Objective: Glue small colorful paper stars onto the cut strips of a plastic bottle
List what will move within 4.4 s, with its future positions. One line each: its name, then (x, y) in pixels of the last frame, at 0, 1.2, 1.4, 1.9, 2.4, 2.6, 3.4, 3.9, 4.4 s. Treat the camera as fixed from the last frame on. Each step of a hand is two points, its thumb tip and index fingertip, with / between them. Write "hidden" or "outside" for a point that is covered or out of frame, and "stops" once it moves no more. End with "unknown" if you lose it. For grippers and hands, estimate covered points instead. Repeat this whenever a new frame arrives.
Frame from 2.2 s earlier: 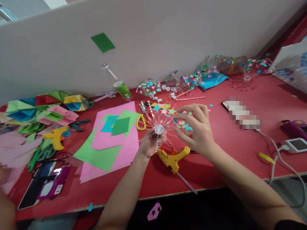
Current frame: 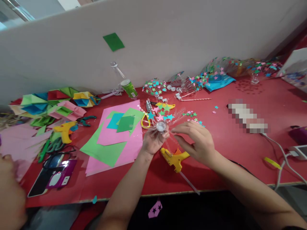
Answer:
right hand: (177, 135)/(172, 134) (179, 135)/(171, 131) (178, 134)/(173, 132) (180, 136)/(172, 137) (176, 136)/(171, 130) (174, 135)/(168, 132) (171, 135)/(166, 137) (176, 133)/(173, 126) (190, 141)/(179, 137)

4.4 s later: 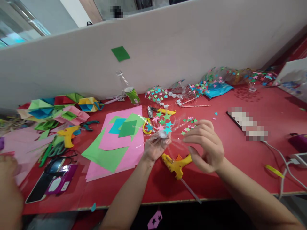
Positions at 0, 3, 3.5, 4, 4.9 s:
clear plastic bottle top cut into strips with stars: (163, 133) (161, 131) (164, 130) (169, 133) (170, 133)
left hand: (162, 132)/(163, 134) (159, 133)/(161, 131) (163, 132)/(162, 130) (156, 129)/(160, 129) (159, 134)/(156, 128)

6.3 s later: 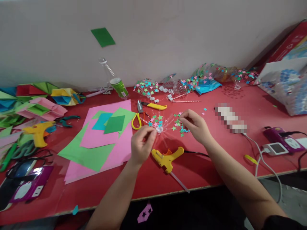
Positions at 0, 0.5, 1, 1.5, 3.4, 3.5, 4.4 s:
yellow hot glue gun: (166, 160) (166, 160) (163, 161) (178, 147) hidden (182, 131) hidden
small green paper star: hidden (152, 129) (150, 126) (148, 129) (153, 122) stops
left hand: (154, 131)/(156, 134) (150, 129)/(153, 133) (149, 127)/(150, 132) (146, 131)/(146, 134) (153, 124)/(155, 128) stops
right hand: (181, 118)/(181, 121) (170, 151)/(169, 152) (171, 157)/(166, 154) (180, 154)/(177, 147) unknown

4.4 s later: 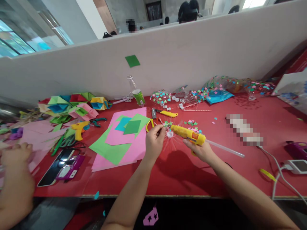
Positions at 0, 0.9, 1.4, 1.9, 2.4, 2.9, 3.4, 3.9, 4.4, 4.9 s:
yellow hot glue gun: hidden (190, 135) (191, 135) (191, 135) (191, 136) (189, 135) (187, 134) (193, 128) (191, 129) (173, 167)
small green paper star: (166, 126) (167, 125) (167, 125) (167, 125) (167, 125) (165, 126) (170, 135) (202, 158) (198, 155) (163, 130)
left hand: (166, 127)/(167, 131) (165, 129)/(168, 129) (166, 127)/(167, 130) (166, 127)/(167, 129) (166, 127)/(167, 129) (165, 128)/(166, 131) (169, 138)/(172, 141) (197, 157)/(203, 164) (192, 154)/(198, 157) (161, 131)/(161, 137)

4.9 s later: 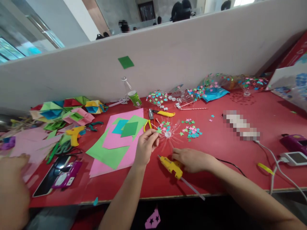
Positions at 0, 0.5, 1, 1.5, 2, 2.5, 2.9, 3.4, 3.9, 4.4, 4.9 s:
small green paper star: (159, 130) (174, 136) (181, 131) (177, 132) (178, 132) (177, 133) (175, 135) (174, 139) stops
left hand: (157, 132)/(158, 138) (173, 137)/(171, 143) (173, 141)/(175, 138) (177, 146)/(175, 133) (176, 143)/(173, 131) (178, 142)/(177, 133) (177, 143)/(176, 135) (177, 142)/(175, 138) (176, 142)/(175, 140) (177, 141)/(176, 139) (176, 139)/(177, 140)
right hand: (185, 166)/(175, 164) (178, 139)/(175, 139) (181, 129)/(183, 132) (179, 132)/(181, 134) (178, 133)/(181, 135) (178, 133)/(181, 135) (177, 134)/(179, 136) (179, 139)/(175, 140) (179, 140)/(177, 142) (177, 138)/(176, 141) (177, 138)/(177, 141)

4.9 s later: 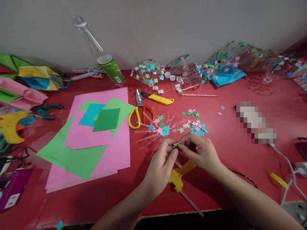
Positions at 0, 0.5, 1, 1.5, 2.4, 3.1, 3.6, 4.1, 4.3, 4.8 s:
small green paper star: (176, 145) (176, 144) (174, 143) (173, 141) (172, 139) (172, 139) (174, 140) (168, 133) (169, 135) (172, 136)
left hand: (179, 148)/(179, 147) (176, 145)/(176, 152) (173, 143)/(173, 152) (175, 144)/(174, 150) (176, 143)/(173, 142) (174, 141)/(173, 143) (174, 143)/(176, 140) (160, 147)/(166, 139) (159, 143)/(163, 135) (151, 139)/(147, 120)
right hand: (180, 144)/(180, 147) (180, 146)/(182, 150) (181, 143)/(180, 144) (177, 142)/(174, 141) (178, 141)/(178, 142) (176, 142)/(175, 143) (181, 142)/(180, 144) (180, 137)/(178, 136) (189, 137)/(183, 135) (193, 134)/(182, 127)

